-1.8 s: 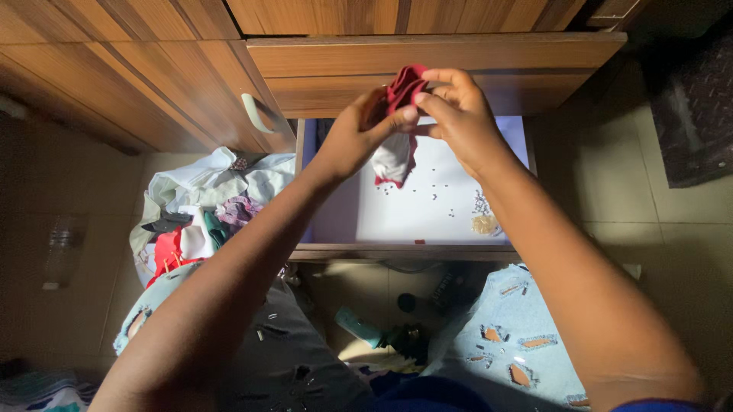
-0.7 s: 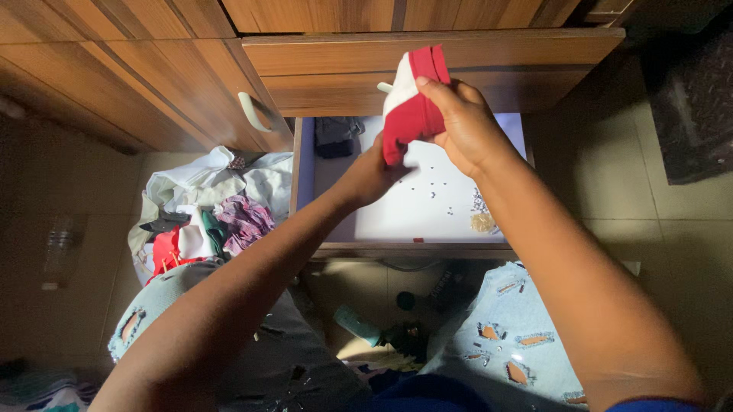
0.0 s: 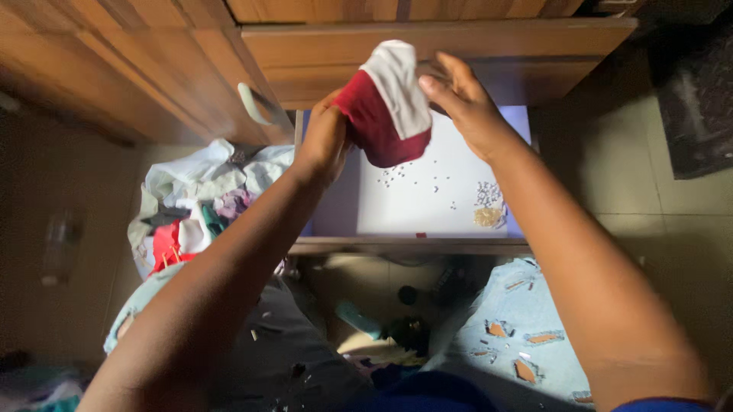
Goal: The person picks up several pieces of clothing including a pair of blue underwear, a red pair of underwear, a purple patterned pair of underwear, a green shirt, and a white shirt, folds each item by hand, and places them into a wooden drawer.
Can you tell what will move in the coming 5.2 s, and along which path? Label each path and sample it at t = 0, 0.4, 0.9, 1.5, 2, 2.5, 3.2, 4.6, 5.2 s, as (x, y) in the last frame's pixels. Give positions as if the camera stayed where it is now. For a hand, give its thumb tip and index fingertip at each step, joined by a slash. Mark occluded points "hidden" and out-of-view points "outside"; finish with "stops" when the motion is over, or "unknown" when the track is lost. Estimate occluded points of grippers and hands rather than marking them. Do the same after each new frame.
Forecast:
red and white underwear: (387, 106) (379, 136) (340, 111) hidden hidden (331, 140) stops
purple patterned underwear: (234, 204) (234, 204) (234, 204) (234, 204) (234, 204) (198, 184) (434, 96) (402, 176) (421, 189)
left hand: (352, 96)/(367, 86) (344, 102)/(360, 109) (312, 62)/(326, 59) (296, 81)/(308, 80) (268, 212)/(261, 206) (253, 184)/(244, 181) (398, 107)/(411, 61) (414, 128)/(413, 132) (419, 122)/(426, 140)
right hand: (428, 86)/(428, 62) (399, 140)/(391, 130) (351, 107)/(342, 99) (336, 109)/(320, 113) (329, 150)/(339, 129) (395, 163)/(403, 139) (467, 71)/(454, 48) (465, 121)/(453, 115) (451, 103)/(440, 76)

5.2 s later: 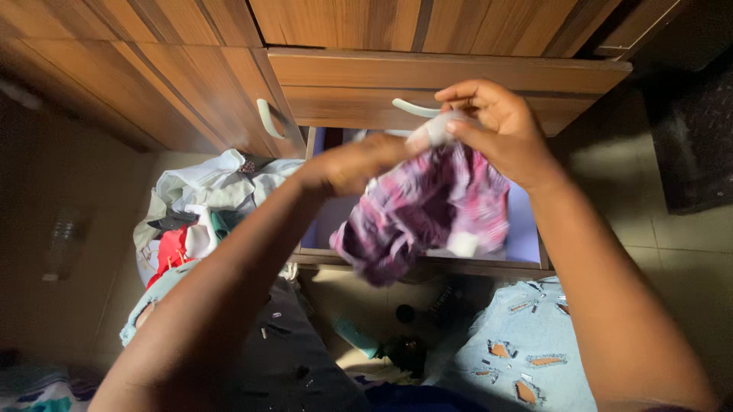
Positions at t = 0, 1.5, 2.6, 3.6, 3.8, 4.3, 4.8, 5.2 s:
purple patterned underwear: (421, 204) (410, 131) (439, 123) (432, 132) (441, 127) (434, 128) (434, 120) (432, 128)
left hand: (422, 146)/(427, 162) (392, 120)/(383, 66) (338, 133)/(333, 118) (328, 101)/(317, 99) (322, 120)/(323, 109) (333, 110)/(320, 97) (301, 105)/(301, 106) (300, 105)/(289, 99)
right hand: (451, 132)/(443, 108) (466, 118)/(467, 115) (566, 81)/(554, 84) (567, 89)/(573, 84) (568, 87)/(573, 83) (577, 65)/(571, 65) (563, 74)/(558, 69) (583, 76)/(575, 67)

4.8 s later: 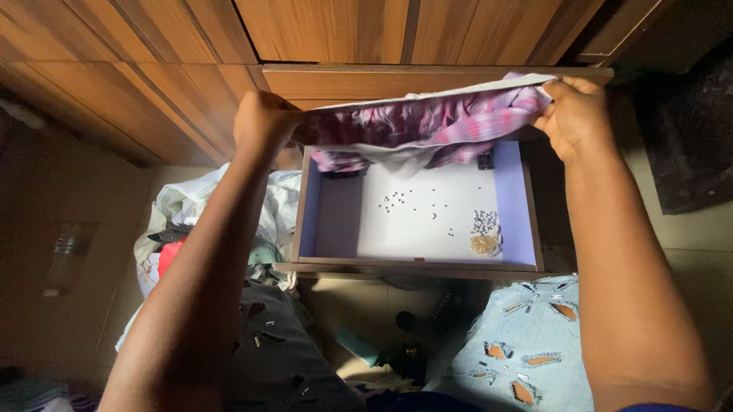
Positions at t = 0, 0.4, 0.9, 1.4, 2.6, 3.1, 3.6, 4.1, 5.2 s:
purple patterned underwear: (421, 128) (421, 135) (418, 145) (419, 132) (411, 136) (415, 147) (423, 151) (414, 161) (408, 132)
left hand: (297, 117)/(296, 118) (296, 117)/(285, 111) (314, 123)/(327, 126) (317, 123)/(316, 112) (398, 105)/(382, 112) (418, 90)/(408, 93) (369, 107)/(372, 115) (430, 129)/(422, 116) (388, 126)/(406, 146)
right hand: (548, 81)/(543, 76) (567, 82)/(559, 74) (557, 115)/(542, 95) (540, 111)/(539, 82) (434, 116)/(435, 106) (445, 118)/(431, 82) (463, 140)/(457, 128) (435, 121)/(437, 131) (427, 123)/(417, 115)

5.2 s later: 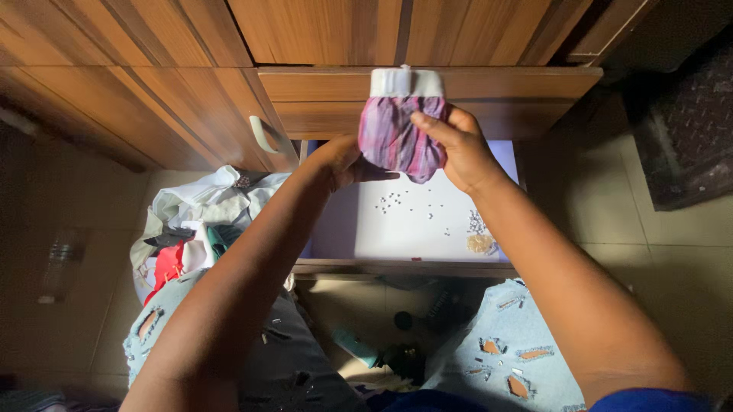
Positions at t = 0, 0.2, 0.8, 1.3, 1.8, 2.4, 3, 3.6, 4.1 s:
purple patterned underwear: (402, 126) (407, 129) (405, 138) (362, 118) (367, 158) hidden hidden hidden (339, 152)
left hand: (381, 120)/(400, 140) (381, 136)/(397, 145) (370, 111)/(390, 127) (347, 106)/(348, 110) (227, 37)/(218, 27) (225, 64)/(212, 40) (223, 77)/(218, 57) (226, 213)/(218, 206) (227, 224)/(222, 223)
right hand: (420, 116)/(411, 108) (425, 114)/(415, 107) (418, 139)/(405, 139) (404, 119)/(379, 128) (382, 143)/(380, 137) (349, 150)/(353, 146) (343, 155)/(349, 149) (321, 151)/(328, 128) (389, 197)/(390, 173)

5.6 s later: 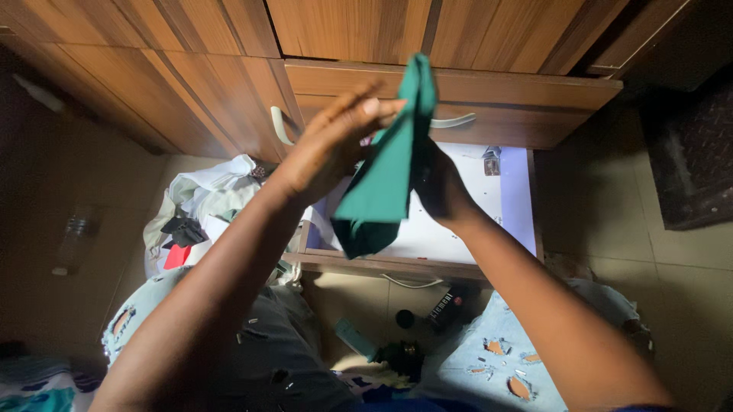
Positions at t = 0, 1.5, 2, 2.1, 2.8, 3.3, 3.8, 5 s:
dark green cloth: (387, 172) (391, 165) (450, 179) (455, 183) (413, 181) (421, 178) (418, 177) (400, 182)
small white fabric scrap: hidden hidden (311, 214) (311, 214) (311, 214) (311, 214) (311, 214) (406, 206)
left hand: (372, 113)/(383, 81) (386, 141)/(395, 146) (407, 177)/(397, 161) (408, 186)/(410, 178) (389, 179)/(377, 166) (409, 206)/(390, 174) (402, 208)/(383, 176) (401, 182)/(404, 177)
right hand: (397, 169)/(395, 136) (436, 138)/(426, 129) (470, 154)/(465, 149) (473, 160)/(467, 158) (451, 146)/(463, 136) (394, 168)/(400, 155) (386, 170)/(390, 160) (416, 199)/(412, 188)

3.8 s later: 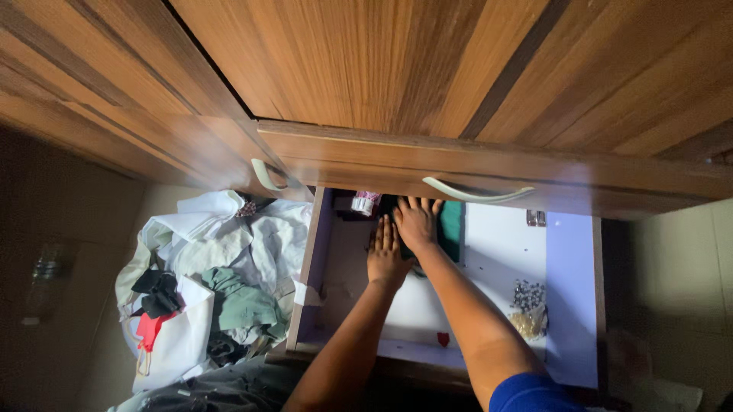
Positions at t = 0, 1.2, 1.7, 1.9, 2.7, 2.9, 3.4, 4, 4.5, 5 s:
dark green cloth: (435, 229) (423, 339) stops
small white fabric scrap: (306, 294) (425, 333) (450, 287) (487, 266) (542, 331) stops
pale green underwear: (243, 303) (243, 303) (243, 303) (243, 303) (247, 279) (250, 310) (308, 282) (429, 312) (465, 295) (490, 258)
left hand: (414, 260)/(392, 221) (420, 310)/(424, 297) (374, 273)/(381, 246) (345, 276)/(342, 249) (256, 312)/(256, 299) (249, 286)/(243, 282) (345, 215)/(362, 181) (323, 201)/(316, 183) (344, 189)/(353, 177) (287, 178)/(295, 182)
right hand: (396, 211)/(400, 197) (438, 310)/(433, 289) (484, 256)/(472, 251) (511, 252)/(504, 251) (498, 270)/(503, 258) (501, 268)/(505, 253) (436, 248)/(440, 193) (562, 222)/(564, 212) (579, 243)/(610, 250) outside

